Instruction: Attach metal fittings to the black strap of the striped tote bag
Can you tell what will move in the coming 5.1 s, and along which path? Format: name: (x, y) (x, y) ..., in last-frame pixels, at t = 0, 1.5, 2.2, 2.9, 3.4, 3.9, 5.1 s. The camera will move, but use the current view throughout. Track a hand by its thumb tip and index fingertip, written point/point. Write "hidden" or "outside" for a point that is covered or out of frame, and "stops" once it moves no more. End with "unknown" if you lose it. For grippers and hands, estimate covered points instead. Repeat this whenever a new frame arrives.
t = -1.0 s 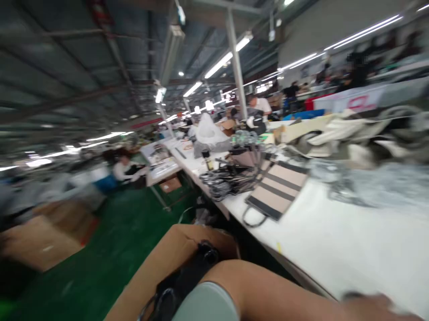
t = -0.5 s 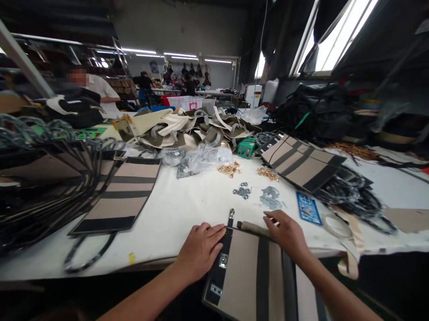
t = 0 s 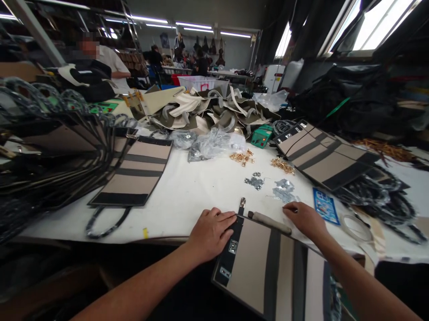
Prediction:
beige and black striped tote bag panel: (275, 272) (272, 274) (270, 275) (272, 280) (274, 276) (272, 271) (272, 271)
tape-wrapped hand tool: (269, 223) (269, 223) (269, 223) (269, 223) (259, 219) (267, 215) (250, 222)
small rectangular silver plate: hidden (237, 217) (237, 218) (236, 224) (241, 225) (241, 226) (237, 224)
left hand: (231, 230)/(238, 218) (232, 233)/(237, 219) (232, 233)/(237, 220) (235, 228)/(239, 222) (236, 224)/(240, 225) stops
right hand: (287, 209)/(284, 210) (240, 221)/(236, 224) (241, 222)/(240, 223) (242, 228)/(237, 229) (257, 218)/(255, 210) (283, 198)/(277, 207) (248, 209)/(250, 221)

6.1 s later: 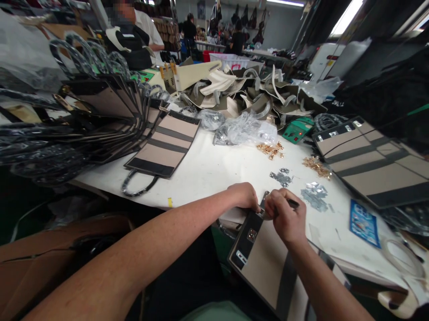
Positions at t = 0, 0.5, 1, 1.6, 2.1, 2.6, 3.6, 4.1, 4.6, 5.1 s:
beige and black striped tote bag panel: (290, 272) (290, 271) (290, 271) (289, 268) (291, 273) (294, 272) (281, 261) (293, 277) (290, 272) (296, 276)
tape-wrapped hand tool: (285, 204) (286, 196) (274, 198) (292, 201) (305, 206) (287, 212) (267, 217) (265, 215) (265, 214) (302, 230)
right hand: (280, 189)/(284, 208) (273, 187)/(276, 204) (261, 188)/(268, 205) (280, 192)/(286, 207) (281, 195)/(286, 209) (274, 207)/(281, 217) (258, 210)/(265, 216) (259, 211)/(266, 216) (261, 210)/(264, 214) (286, 227)/(292, 232)

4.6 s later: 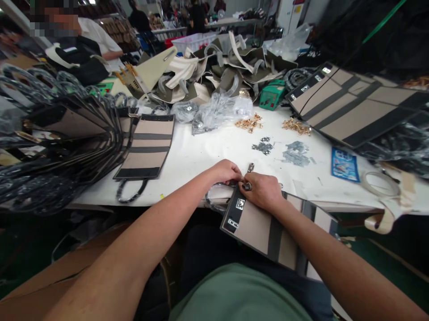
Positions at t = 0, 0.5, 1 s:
beige and black striped tote bag panel: (276, 227) (281, 229) (287, 232)
tape-wrapped hand tool: (247, 185) (275, 189) (316, 211)
right hand: (243, 184)/(248, 186) (262, 191)/(269, 193) (303, 209)/(302, 197)

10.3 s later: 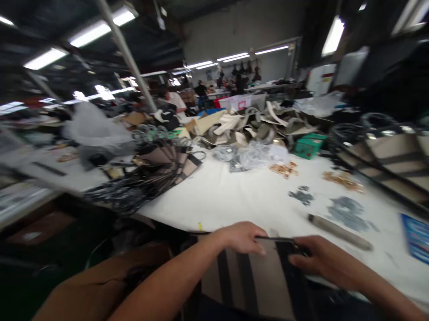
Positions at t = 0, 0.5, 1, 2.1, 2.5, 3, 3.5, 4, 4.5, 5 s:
beige and black striped tote bag panel: (251, 281) (255, 270) (258, 260) (251, 260) (252, 265) (250, 262) (250, 257) (247, 260) (250, 263) (251, 264)

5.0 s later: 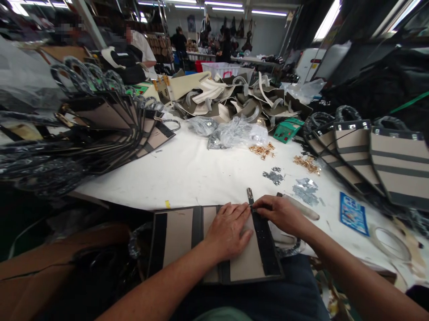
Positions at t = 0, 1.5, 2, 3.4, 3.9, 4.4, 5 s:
square silver backing plate: hidden hidden hidden (280, 183) (262, 235) stops
left hand: (252, 232)/(252, 209) (252, 215)/(255, 213) stops
right hand: (258, 211)/(252, 211) (260, 213)/(257, 211) (260, 214)/(256, 215) (282, 185)/(281, 186) (263, 231)/(262, 234) (264, 233)/(262, 235) (275, 231)/(272, 221)

